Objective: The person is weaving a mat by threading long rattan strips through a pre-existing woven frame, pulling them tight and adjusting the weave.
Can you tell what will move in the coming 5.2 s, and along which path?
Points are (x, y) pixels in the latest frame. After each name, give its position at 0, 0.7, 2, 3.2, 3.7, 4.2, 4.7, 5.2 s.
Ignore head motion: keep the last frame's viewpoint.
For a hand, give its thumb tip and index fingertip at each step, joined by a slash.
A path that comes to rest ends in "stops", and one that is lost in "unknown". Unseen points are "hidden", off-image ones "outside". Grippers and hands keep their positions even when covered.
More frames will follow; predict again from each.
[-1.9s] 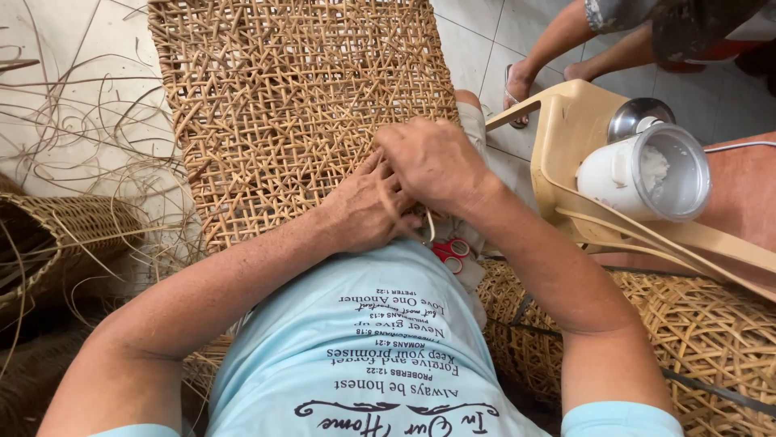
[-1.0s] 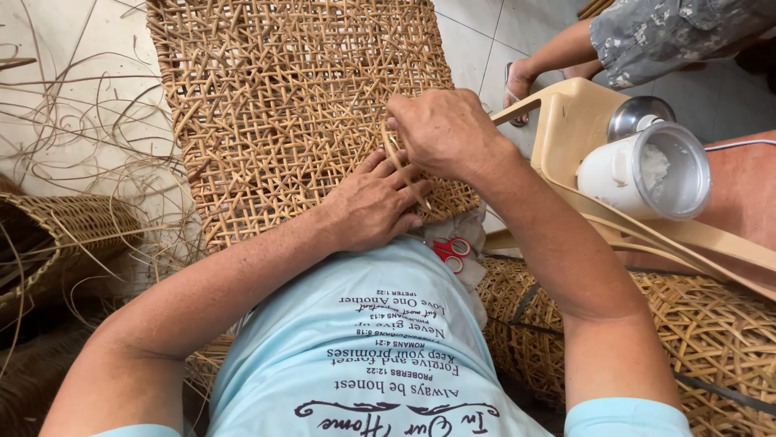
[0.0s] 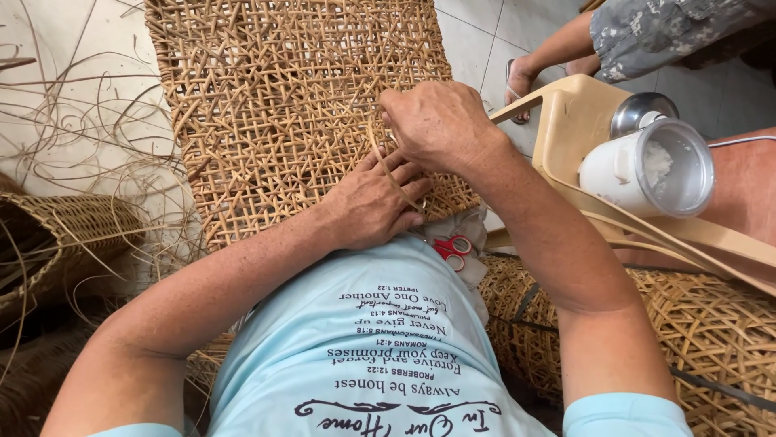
long thin rattan strip: (378, 155) (410, 147) (479, 188) (476, 207) (452, 213) (305, 66) (270, 59) (301, 55)
left hand: (424, 221)/(432, 184) (423, 220)/(431, 184) (425, 219)/(433, 179) (369, 130)/(361, 113) (373, 110)/(358, 108) outside (374, 115)/(369, 91) (303, 41)/(289, 44)
right hand: (386, 111)/(402, 114) (404, 104)/(420, 115) (408, 128)/(398, 133) (417, 139)/(403, 133) (405, 133)/(393, 125) (400, 136)/(394, 130) (377, 158)/(394, 130) (390, 130)/(399, 138)

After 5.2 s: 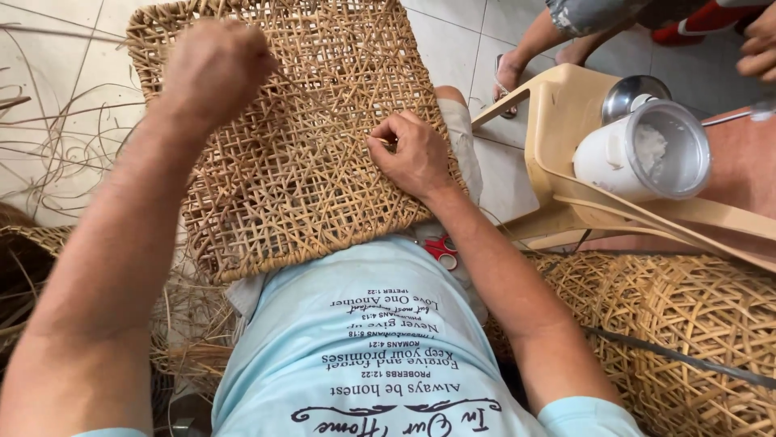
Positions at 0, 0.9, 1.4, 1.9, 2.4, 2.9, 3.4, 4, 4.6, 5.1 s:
long thin rattan strip: (276, 70) (326, 117) (245, 62) (301, 35) (483, 139) (487, 148) (474, 194) (473, 200) (414, 219) (389, 234)
left hand: (277, 57)/(264, 61) (322, 110)/(301, 101) unknown
right hand: (370, 137)/(380, 143) (377, 140)/(350, 122) (341, 124)/(311, 97) (379, 96)/(352, 91) (383, 80)/(369, 82) (396, 74)/(375, 80) (383, 90)/(372, 72) (381, 98)/(366, 88) (384, 126)/(383, 133) (379, 130)/(385, 139)

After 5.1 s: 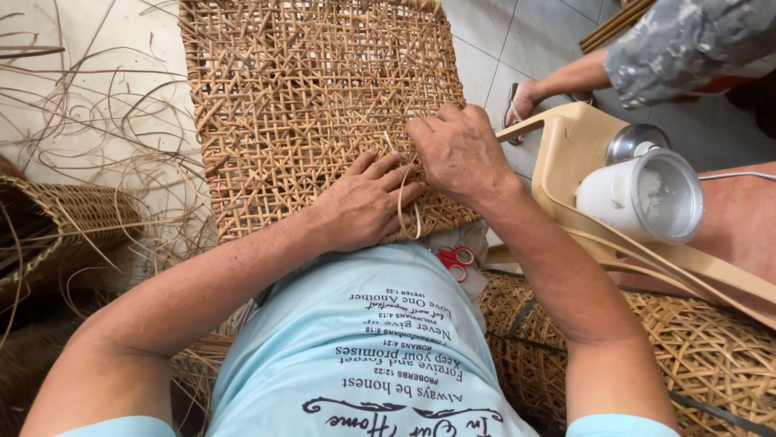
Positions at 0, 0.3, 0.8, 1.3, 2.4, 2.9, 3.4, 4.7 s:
long thin rattan strip: (410, 237) (403, 240) (431, 231) (422, 232) (514, 206) (457, 224) (419, 239) (492, 182)
left hand: (411, 222)/(423, 184) (411, 222)/(424, 185) (411, 222)/(426, 181) (399, 213)/(426, 177) (384, 125)/(385, 103) (406, 220)/(418, 182) (404, 219)/(411, 188) (407, 220)/(420, 181)
right hand: (415, 135)/(418, 144) (405, 139)/(412, 147) (409, 135)/(409, 131) (410, 143)/(418, 154) (431, 106)/(415, 103) (402, 135)/(397, 129) (376, 143)/(384, 143) (412, 132)/(407, 127)

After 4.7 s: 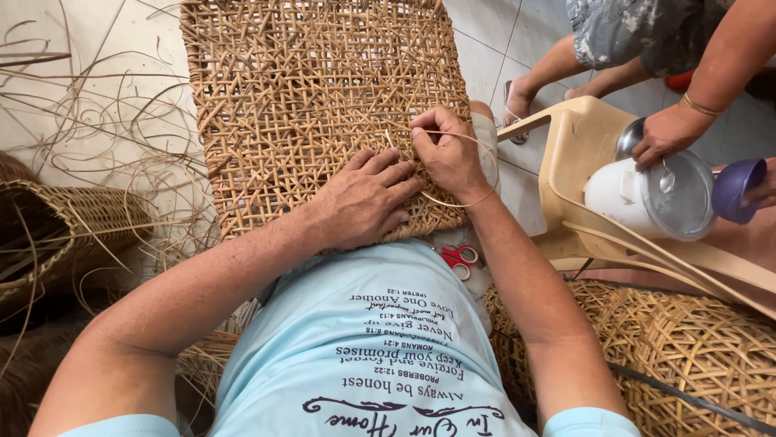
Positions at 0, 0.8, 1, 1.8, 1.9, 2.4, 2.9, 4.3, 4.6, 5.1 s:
long thin rattan strip: (496, 180) (491, 178) (473, 183) (454, 196) (443, 196) (454, 196) (480, 188) (486, 187) (496, 182) (502, 176)
right hand: (415, 130)/(410, 125) (420, 125)/(413, 119) (419, 126)/(411, 124) (419, 130)/(412, 128) (419, 129)/(410, 130) (425, 128)/(417, 129) (407, 124)/(395, 120) (415, 123)/(402, 123) (425, 127)/(410, 126) (424, 122)/(419, 115)

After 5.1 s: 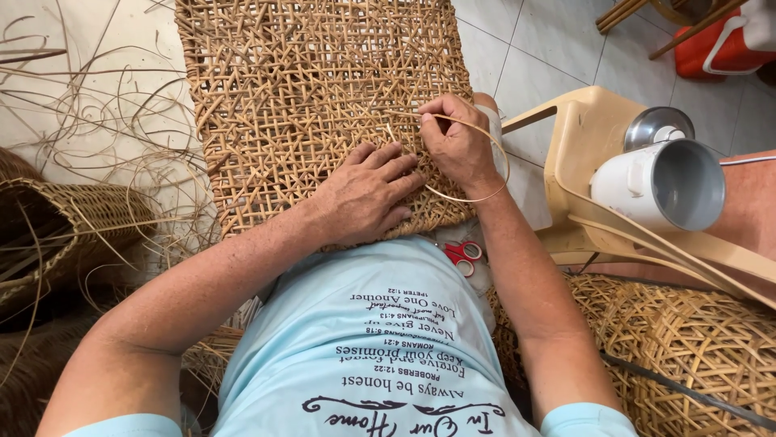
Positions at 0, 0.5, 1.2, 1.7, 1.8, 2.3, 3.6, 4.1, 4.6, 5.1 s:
long thin rattan strip: (507, 170) (507, 168) (510, 172) (508, 163) (504, 164) (500, 161) (468, 170) (449, 171) stops
left hand: (412, 214)/(425, 173) (412, 214)/(424, 174) (412, 214)/(424, 175) (412, 214)/(424, 175) (413, 215)/(424, 176) (411, 214)/(424, 175) (369, 100)/(358, 105) (368, 102)/(357, 107) (373, 111)/(361, 106) (368, 98)/(360, 106)
right hand: (426, 115)/(421, 108) (427, 110)/(421, 104) (429, 116)/(423, 111) (425, 113)/(420, 109) (423, 113)/(419, 108) (422, 114)/(417, 109) (424, 117)/(417, 118) (411, 122)/(409, 121) stops

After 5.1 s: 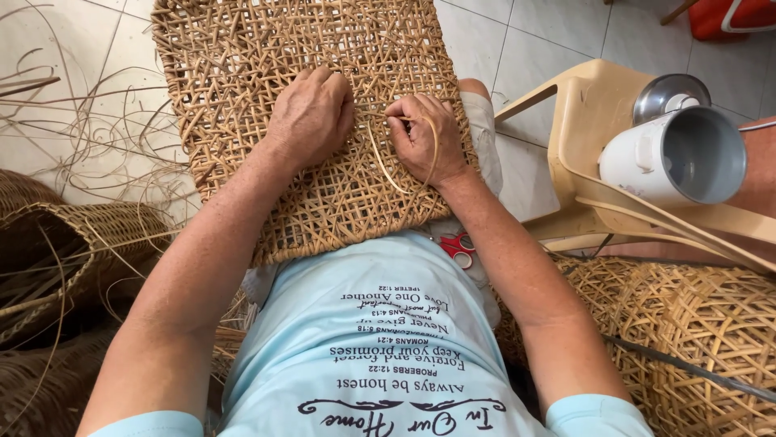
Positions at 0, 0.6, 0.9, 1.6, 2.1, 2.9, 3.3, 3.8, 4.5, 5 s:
long thin rattan strip: (434, 160) (421, 154) (424, 133) (430, 110) (405, 68) (435, 83) (430, 85) (417, 90) (407, 104) (415, 143)
left hand: (349, 97)/(342, 105) (336, 89)/(340, 82) (336, 91)/(338, 81) (316, 78)/(321, 59) (322, 83)/(328, 68) (321, 84)/(329, 69) (322, 84)/(329, 70) (347, 111)/(343, 99) (352, 102)/(345, 107) (359, 107)/(346, 106)

